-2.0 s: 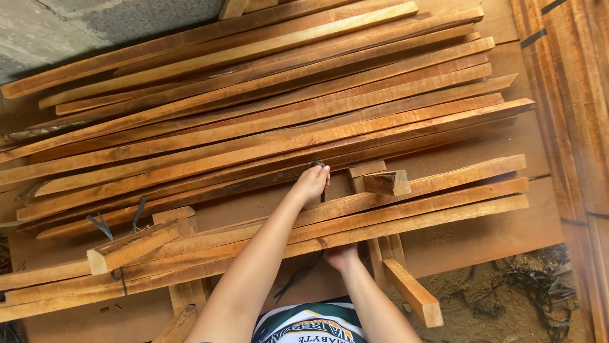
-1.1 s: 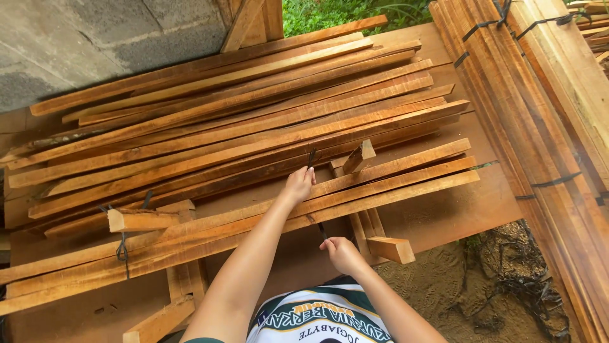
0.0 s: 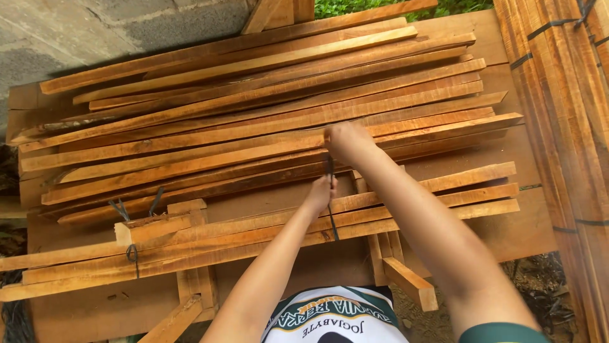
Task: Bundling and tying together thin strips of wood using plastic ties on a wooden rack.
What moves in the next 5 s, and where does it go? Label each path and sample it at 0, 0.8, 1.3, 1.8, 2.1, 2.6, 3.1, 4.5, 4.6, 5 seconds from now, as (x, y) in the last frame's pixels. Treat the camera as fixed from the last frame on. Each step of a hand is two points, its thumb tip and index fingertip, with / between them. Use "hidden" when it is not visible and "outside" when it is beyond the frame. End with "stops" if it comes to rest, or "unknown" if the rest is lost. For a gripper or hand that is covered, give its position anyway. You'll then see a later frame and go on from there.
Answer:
black plastic tie: (332, 195) (323, 195) (334, 194) (323, 198) (322, 192) (322, 188) (316, 178) (325, 198) stops
left hand: (328, 176)/(337, 186) (318, 169)/(327, 179) (326, 181)/(333, 189) (320, 183)/(328, 192) (319, 182)/(328, 191) (329, 196)/(332, 195) (345, 190)/(339, 193) (326, 197)/(326, 196) stops
right hand: (327, 145)/(327, 140) (321, 206)/(324, 204) (334, 171)/(330, 172) (337, 181)/(337, 181) (323, 205)/(325, 204) (329, 198)/(327, 196) (335, 197)/(334, 206) (328, 191)/(333, 192) (322, 200)/(336, 196) (330, 204)/(353, 189)

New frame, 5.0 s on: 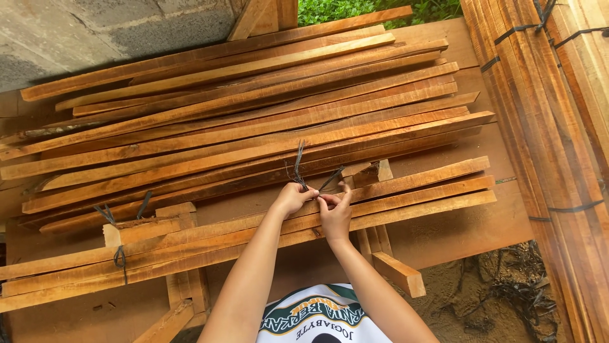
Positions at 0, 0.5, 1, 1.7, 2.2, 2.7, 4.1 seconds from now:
left hand: (317, 195)/(316, 195) (314, 196)/(315, 195) (316, 197)/(315, 196) (317, 196)/(315, 196) (316, 196)/(315, 195) (316, 195)/(314, 195) (311, 183)/(314, 192)
right hand: (319, 200)/(342, 185) (321, 200)/(313, 191) (322, 205)/(320, 205) (316, 207)/(312, 207) (317, 208)/(311, 205) (315, 208)/(313, 201) (314, 197)/(308, 200)

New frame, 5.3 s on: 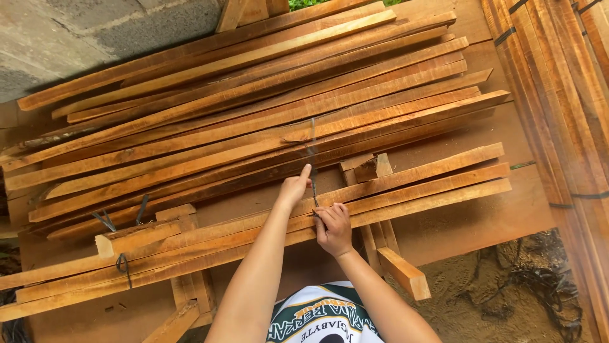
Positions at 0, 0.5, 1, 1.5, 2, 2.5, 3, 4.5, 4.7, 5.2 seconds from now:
left hand: (309, 167)/(312, 185) (317, 177)/(323, 185) (311, 172)/(317, 177) (308, 174)/(315, 177) (307, 166)/(316, 171) (295, 174)/(299, 177) (312, 196)/(321, 183) (310, 195)/(312, 195) stops
right hand: (312, 215)/(314, 217) (313, 214)/(313, 216) (314, 210)/(314, 213) (318, 213)/(319, 216) (319, 200)/(318, 207) (310, 190)/(315, 190) (314, 189)/(311, 195) (315, 194)/(311, 193) (317, 197)/(316, 196) (311, 198)/(319, 208)

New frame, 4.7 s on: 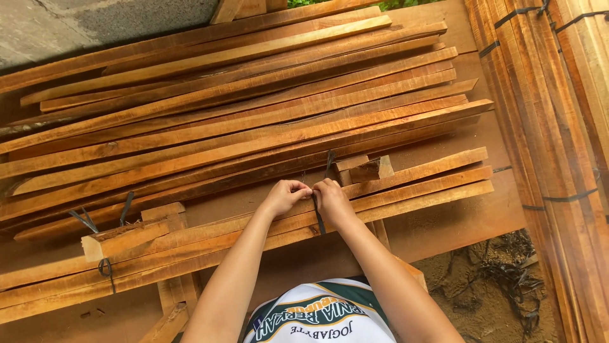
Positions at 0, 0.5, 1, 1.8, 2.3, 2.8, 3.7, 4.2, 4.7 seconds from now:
left hand: (310, 193)/(311, 192) (312, 191)/(313, 190) (313, 193)/(314, 192) (304, 197)/(305, 196) (306, 192)/(306, 191) (307, 190)/(307, 189) (307, 185)/(305, 182) (315, 191)/(311, 191) (321, 198)/(317, 197)
right hand: (316, 192)/(314, 191) (311, 193)/(318, 204) (319, 196)/(320, 194) (329, 206)/(329, 203) (329, 200)/(325, 200) (328, 200)/(323, 202) (312, 191)/(310, 189) (311, 178)/(312, 180) (308, 178)/(309, 181)

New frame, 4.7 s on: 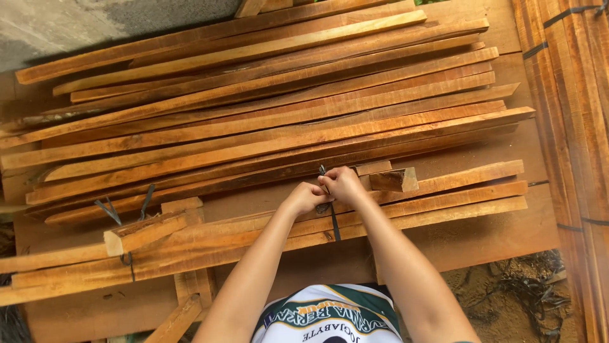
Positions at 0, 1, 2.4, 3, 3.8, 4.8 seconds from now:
bundle of thin wood strips: (259, 238) (263, 252) (276, 269) (268, 265) (274, 271) (288, 274)
black plastic tie: (330, 200) (356, 206) (371, 230) (371, 234) (342, 242) (361, 246)
left hand: (334, 201)/(329, 199) (265, 210)/(261, 209) (269, 266)/(263, 234) (279, 266)/(266, 239) (281, 247)/(263, 236) (363, 229)/(350, 224)
right hand: (322, 181)/(322, 183) (304, 230)/(318, 202) (320, 263)/(322, 226) (316, 261)/(320, 231) (329, 256)/(336, 248) (391, 220)/(358, 230)

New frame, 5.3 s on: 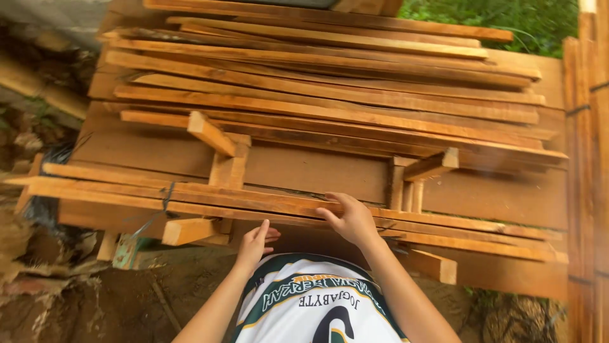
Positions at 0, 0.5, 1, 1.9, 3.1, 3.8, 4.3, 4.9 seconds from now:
bundle of thin wood strips: (290, 209) (284, 211) (287, 214) (292, 187) (293, 183) (294, 183) (290, 185) (292, 188)
black plastic tie: (384, 228) (369, 219) (364, 237) (366, 195) (360, 194) (361, 194) (358, 194) (359, 209)
left hand: (265, 221)/(276, 232) (257, 189)/(259, 207) (268, 199)/(263, 215) (268, 171)/(274, 188) (241, 156)/(248, 182) (244, 160)/(250, 185) (263, 173)/(264, 169) (286, 164)/(279, 163)
right hand: (319, 213)/(326, 195) (299, 220)/(314, 205) (300, 214)/(313, 205) (309, 213)/(315, 170) (398, 194)/(383, 196) (399, 188)/(388, 195) (388, 212)/(408, 200) (349, 166)/(358, 166)

